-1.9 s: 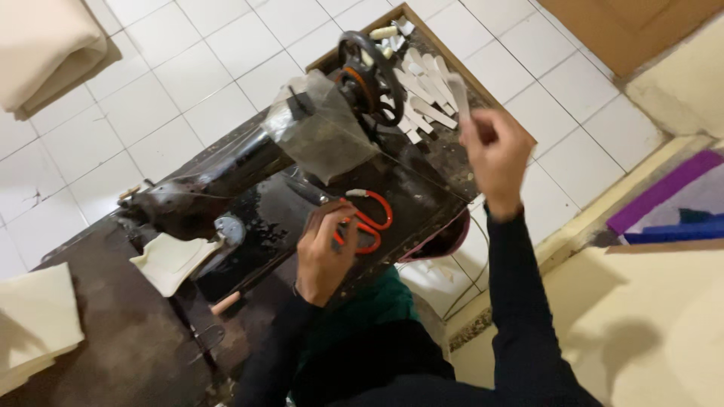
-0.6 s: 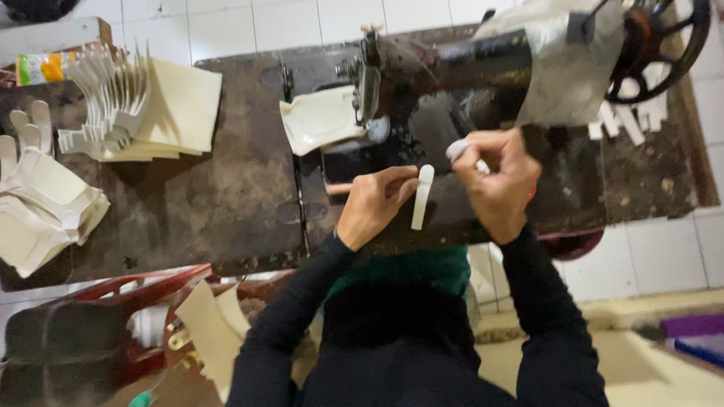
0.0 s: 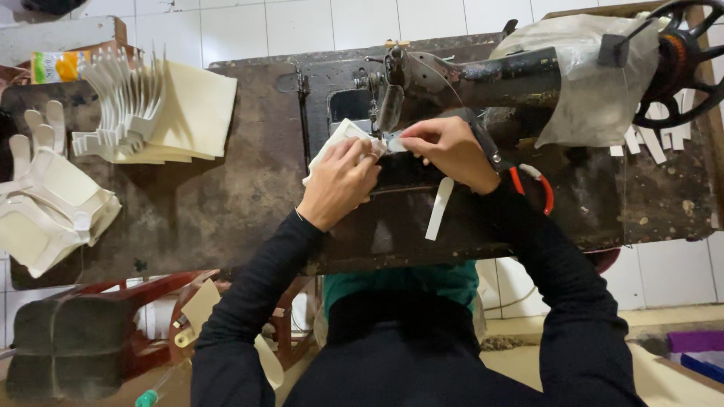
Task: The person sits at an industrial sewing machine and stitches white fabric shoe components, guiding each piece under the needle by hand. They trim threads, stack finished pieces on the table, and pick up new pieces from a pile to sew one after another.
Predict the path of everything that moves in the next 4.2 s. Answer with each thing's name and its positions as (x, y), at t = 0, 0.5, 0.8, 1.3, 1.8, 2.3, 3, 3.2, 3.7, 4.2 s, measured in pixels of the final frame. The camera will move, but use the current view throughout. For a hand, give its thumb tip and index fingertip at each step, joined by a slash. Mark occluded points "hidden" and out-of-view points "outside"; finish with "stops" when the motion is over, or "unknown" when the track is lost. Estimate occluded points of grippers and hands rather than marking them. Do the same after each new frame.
white fabric shoe panel: (338, 147) (337, 147) (337, 148) (338, 146) (328, 125) (344, 145) (400, 179) (395, 175) (403, 145) (395, 132)
left hand: (377, 171)/(377, 155) (375, 170)/(373, 161) (375, 169)/(383, 144) (377, 165)/(386, 142) (360, 155)/(363, 145) (369, 166)/(370, 147) (380, 162)/(371, 147) (364, 150)/(361, 128) (380, 166)/(366, 134) (370, 139)/(367, 100)
right hand: (406, 143)/(403, 141) (390, 144)/(395, 144) (399, 154)/(416, 155) (704, 57)/(722, 41) (396, 78)/(383, 61) (413, 115)/(409, 91) (409, 123)/(404, 105) (409, 117)/(407, 96) (413, 114)/(407, 98) (408, 118)/(406, 111)

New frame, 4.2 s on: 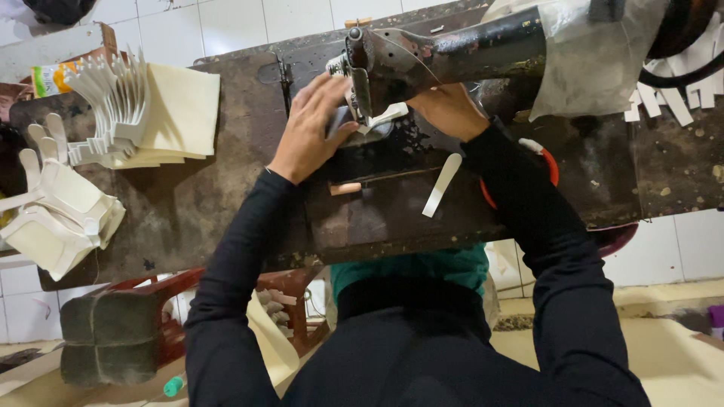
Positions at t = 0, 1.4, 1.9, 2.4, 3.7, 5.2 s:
white fabric shoe panel: (385, 114) (378, 151) (391, 155) (394, 156) (390, 164) (318, 152)
long white strip with rounded end: (442, 184) (442, 184) (442, 184) (463, 190) (610, 134) outside
black spoked sewing machine handwheel: (683, 23) (683, 23) (710, 9) (710, 9) (708, 9) (704, 5)
left hand: (355, 124)/(347, 83) (421, 169)/(386, 132) (359, 134)/(338, 140) (358, 141)/(347, 146) (356, 152)/(344, 159) (364, 160)/(349, 144)
right hand: (396, 98)/(394, 91) (708, 7)/(707, 10) (486, 108)/(484, 94) (446, 115)/(430, 104) outside outside

